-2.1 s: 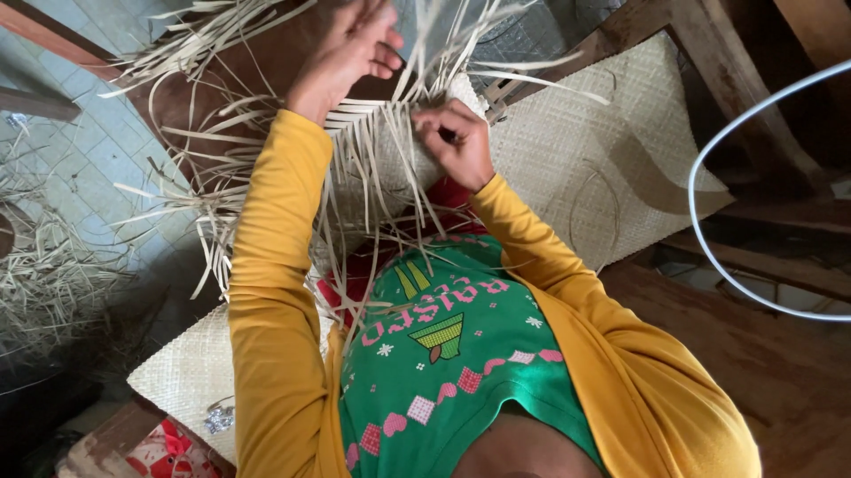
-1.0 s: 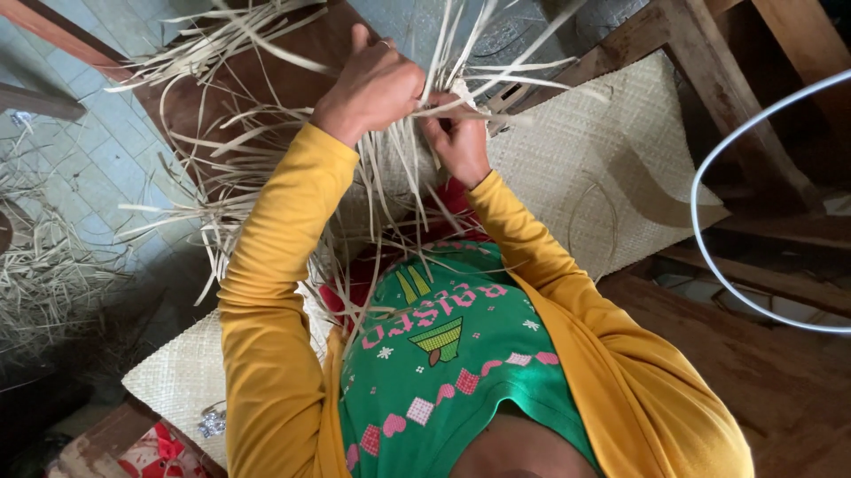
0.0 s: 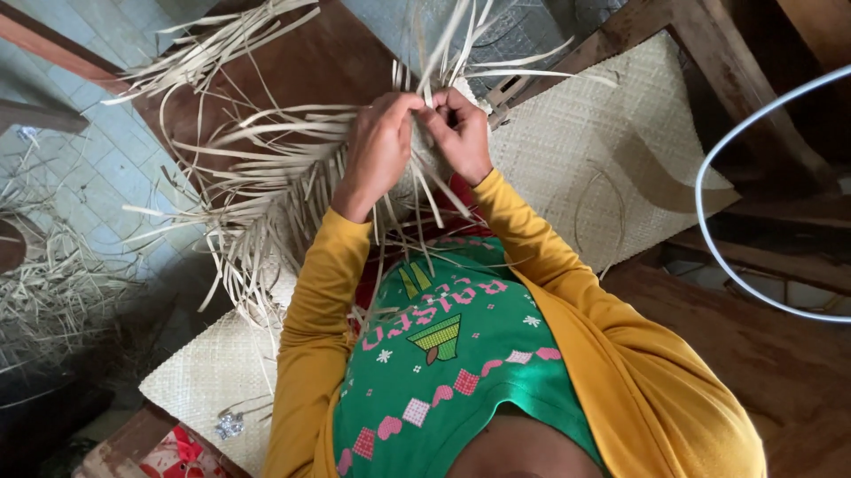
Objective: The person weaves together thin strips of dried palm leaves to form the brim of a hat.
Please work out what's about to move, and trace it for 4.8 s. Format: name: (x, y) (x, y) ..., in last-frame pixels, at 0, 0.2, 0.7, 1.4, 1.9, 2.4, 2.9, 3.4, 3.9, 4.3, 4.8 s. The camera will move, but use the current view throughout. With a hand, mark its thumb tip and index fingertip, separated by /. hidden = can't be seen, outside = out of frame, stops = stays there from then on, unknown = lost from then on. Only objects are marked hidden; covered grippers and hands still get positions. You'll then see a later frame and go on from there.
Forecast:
partly woven palm-leaf hat: (332, 179) (333, 177) (355, 175) (359, 180) stops
left hand: (403, 116)/(420, 105) (405, 120)/(423, 93) (303, 95)/(298, 90) (386, 102)/(376, 115) (349, 113)/(359, 125) (356, 113)/(365, 128) (367, 103)/(370, 114) (366, 107)/(369, 117) (381, 102)/(373, 117) (379, 104)/(371, 121) (382, 102)/(379, 124)
right hand: (422, 108)/(427, 112) (419, 118)/(427, 119) (410, 122)/(411, 99) (409, 120)/(408, 87) (397, 102)/(391, 96) (381, 102)/(387, 101) (379, 95)/(394, 102) (385, 109)/(384, 108) (397, 127)/(385, 111) (388, 126)/(390, 136) (392, 136)/(392, 127)

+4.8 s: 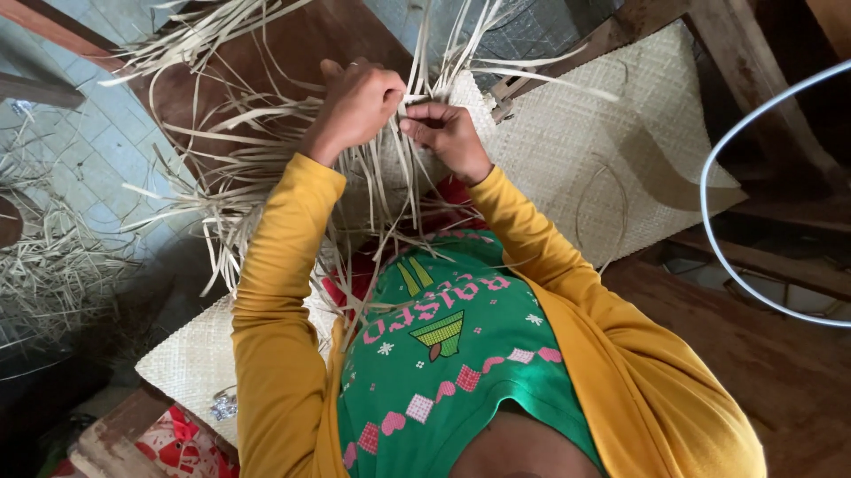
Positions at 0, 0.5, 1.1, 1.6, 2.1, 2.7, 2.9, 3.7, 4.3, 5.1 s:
left hand: (392, 88)/(388, 112) (393, 104)/(385, 117) (363, 93)/(366, 107) (388, 92)/(377, 110) (390, 84)/(384, 105) (400, 83)/(392, 96) (399, 83)/(385, 103) (398, 99)/(378, 105) (404, 96)/(375, 103) (395, 81)/(378, 94)
right hand: (401, 125)/(401, 115) (423, 70)/(416, 82) (402, 84)/(408, 81) (395, 73)/(395, 81) (404, 78)/(404, 81) (400, 116)/(397, 106) (422, 81)/(412, 71) (429, 48)/(424, 51) (408, 73)/(416, 80) (410, 101)/(408, 111)

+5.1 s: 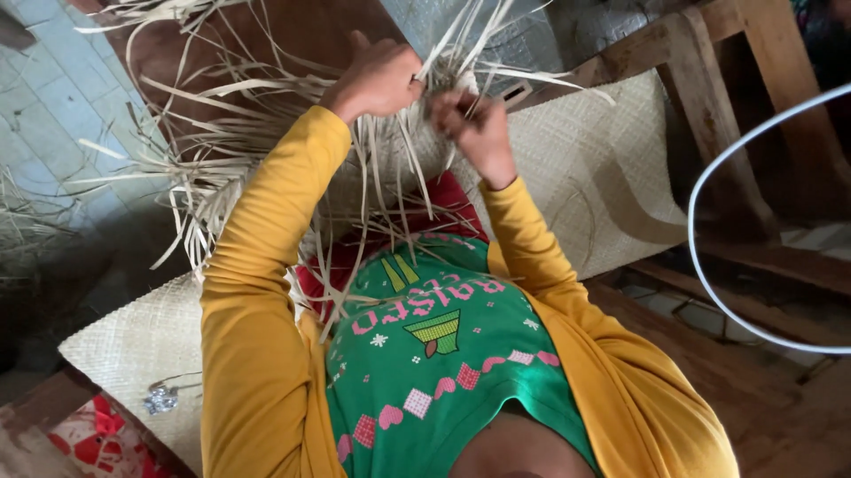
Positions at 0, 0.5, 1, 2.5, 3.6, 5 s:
left hand: (418, 86)/(400, 95) (430, 90)/(406, 105) (426, 99)/(401, 95) (428, 95)/(403, 102) (426, 91)/(405, 97) (442, 80)/(418, 95)
right hand: (436, 108)/(433, 117) (431, 114)/(424, 122) (451, 83)/(447, 89) (442, 82)/(442, 79) (464, 119)/(463, 96) (421, 113)/(431, 106)

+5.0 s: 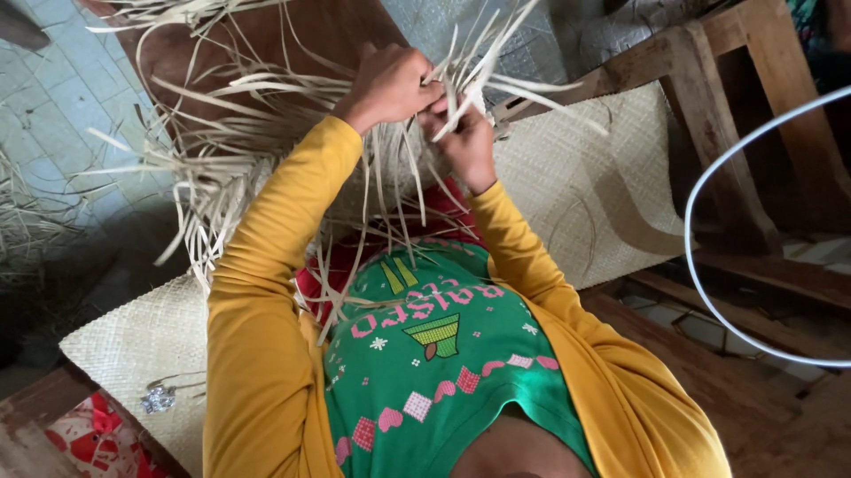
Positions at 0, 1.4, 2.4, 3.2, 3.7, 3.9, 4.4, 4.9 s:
partly woven palm-leaf hat: (375, 170) (355, 157) (355, 157) (364, 139) (351, 141) (358, 150) (357, 143) (354, 144)
left hand: (446, 86)/(422, 100) (393, 352)/(424, 342) (408, 282)/(454, 291) (428, 61)/(437, 62) unknown
right hand: (425, 118)/(435, 111) (480, 312)/(463, 314) (570, 302)/(505, 300) (474, 65)/(470, 57) (452, 69)/(454, 74) (458, 61)/(465, 76) (439, 66)/(438, 52) (436, 58)/(436, 48)

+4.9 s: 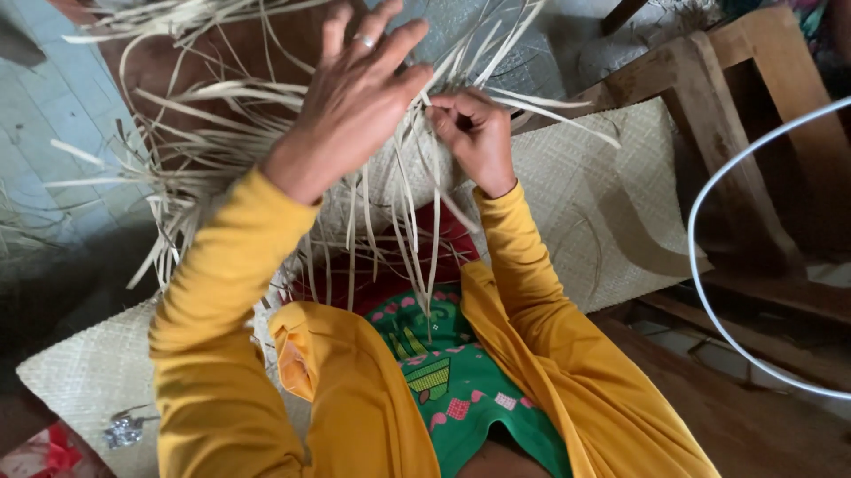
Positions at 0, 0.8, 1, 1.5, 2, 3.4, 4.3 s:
partly woven palm-leaf hat: (352, 189) (338, 178) (339, 181) (345, 183) (345, 186) (348, 188) (351, 180)
left hand: (403, 99)/(415, 74) (377, 89)/(375, 109) (370, 88)/(384, 109) (392, 97)/(390, 117) (388, 105)/(387, 124) (405, 113)/(392, 133) (414, 107)/(409, 119)
right hand: (429, 112)/(429, 103) (423, 103)/(421, 89) (417, 100)/(417, 89) (407, 103)/(408, 100) (408, 101)/(412, 100) (431, 129)/(425, 134) (436, 96)/(435, 102)

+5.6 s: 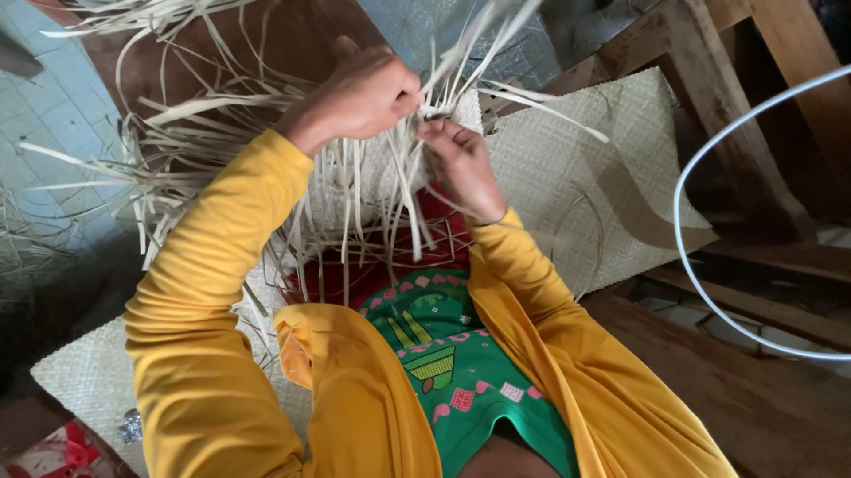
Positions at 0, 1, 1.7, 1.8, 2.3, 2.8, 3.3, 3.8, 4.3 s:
left hand: (415, 103)/(384, 116) (412, 99)/(389, 117) (427, 105)/(389, 110) (427, 107)/(390, 112) (430, 112)/(397, 120) (421, 109)/(389, 113) (422, 104)/(402, 111) (426, 98)/(391, 110) (432, 112)/(394, 114)
right hand: (424, 127)/(420, 132) (430, 88)/(441, 102) (448, 119)/(440, 118) (434, 123)/(427, 130) (436, 134)/(432, 150) (474, 112)/(451, 102) (438, 97)/(427, 91) (452, 88)/(448, 89) (420, 151)/(415, 132)

